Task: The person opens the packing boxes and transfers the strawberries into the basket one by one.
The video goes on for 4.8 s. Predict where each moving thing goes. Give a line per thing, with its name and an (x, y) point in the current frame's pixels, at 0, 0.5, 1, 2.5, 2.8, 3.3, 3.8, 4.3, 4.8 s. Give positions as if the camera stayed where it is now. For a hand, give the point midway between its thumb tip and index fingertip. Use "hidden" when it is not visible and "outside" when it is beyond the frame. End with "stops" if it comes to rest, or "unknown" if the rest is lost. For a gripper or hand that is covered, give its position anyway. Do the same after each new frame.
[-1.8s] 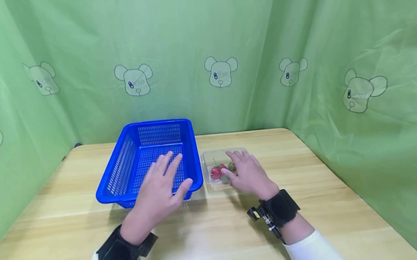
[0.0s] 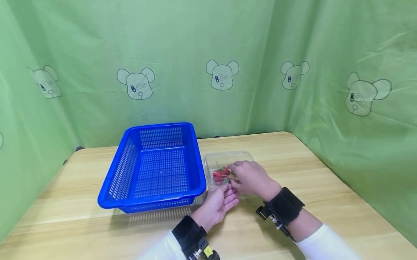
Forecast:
left hand: (241, 183) (241, 185) (242, 186) (242, 186) (241, 185) (242, 186) (249, 195) (236, 208) (150, 171)
right hand: (239, 174) (239, 175) (242, 175) (234, 130) (232, 125) (232, 130) (237, 138) (232, 159) (228, 169)

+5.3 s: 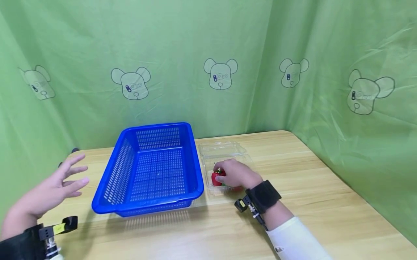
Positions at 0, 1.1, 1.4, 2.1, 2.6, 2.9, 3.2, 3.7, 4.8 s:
large red strawberry: (217, 178) (216, 178) (217, 177) (218, 173) (218, 171) (219, 169) (219, 167) (219, 166) (217, 163)
left hand: (99, 165) (123, 172) stops
right hand: (225, 174) (224, 175) (224, 173) (224, 170) (225, 168) (226, 165) (226, 164) (226, 163) (225, 159)

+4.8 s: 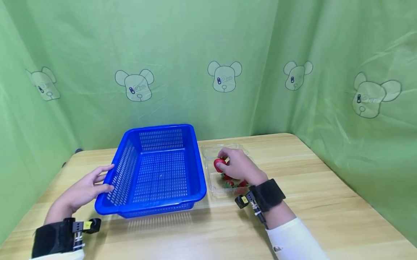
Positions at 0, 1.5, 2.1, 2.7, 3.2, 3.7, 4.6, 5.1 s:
large red strawberry: (220, 165) (214, 157) (212, 157) (209, 157) (206, 158) (203, 159) (200, 161) (197, 161)
right hand: (227, 161) (222, 153) (220, 154) (217, 154) (214, 155) (211, 156) (207, 158) (205, 159)

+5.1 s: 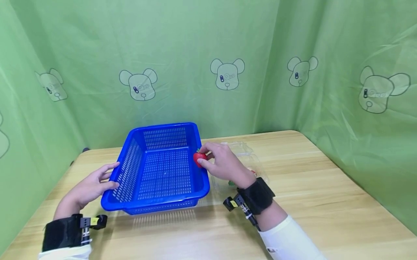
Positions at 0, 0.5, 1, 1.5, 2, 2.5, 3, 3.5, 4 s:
large red strawberry: (200, 159) (196, 160) (188, 184) stops
right hand: (208, 157) (205, 159) (206, 160) (208, 159) (215, 156) (221, 156) (226, 156) (230, 158) (233, 163)

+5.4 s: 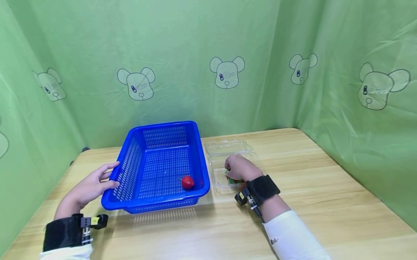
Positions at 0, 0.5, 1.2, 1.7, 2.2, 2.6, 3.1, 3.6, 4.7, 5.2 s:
small leafy strawberry: (230, 170) (229, 170) (229, 168) (228, 167) (229, 166) (229, 164) (228, 163) (227, 161) (227, 159) (226, 158)
right hand: (239, 173) (236, 173) (235, 173) (234, 169) (234, 168) (233, 167) (232, 165) (232, 163) (231, 160) (230, 160)

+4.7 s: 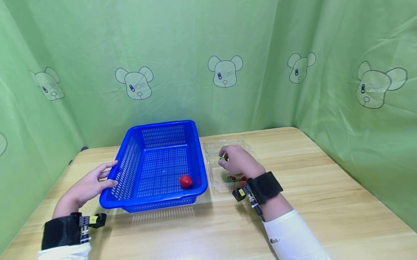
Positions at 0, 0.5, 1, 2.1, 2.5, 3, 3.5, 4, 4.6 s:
small leafy strawberry: (225, 158) (224, 157) (224, 156) (222, 156) (221, 155) (220, 154) (218, 154) (217, 153) (214, 153)
right hand: (229, 159) (228, 159) (228, 157) (225, 157) (225, 156) (223, 156) (222, 155) (220, 154) (216, 153)

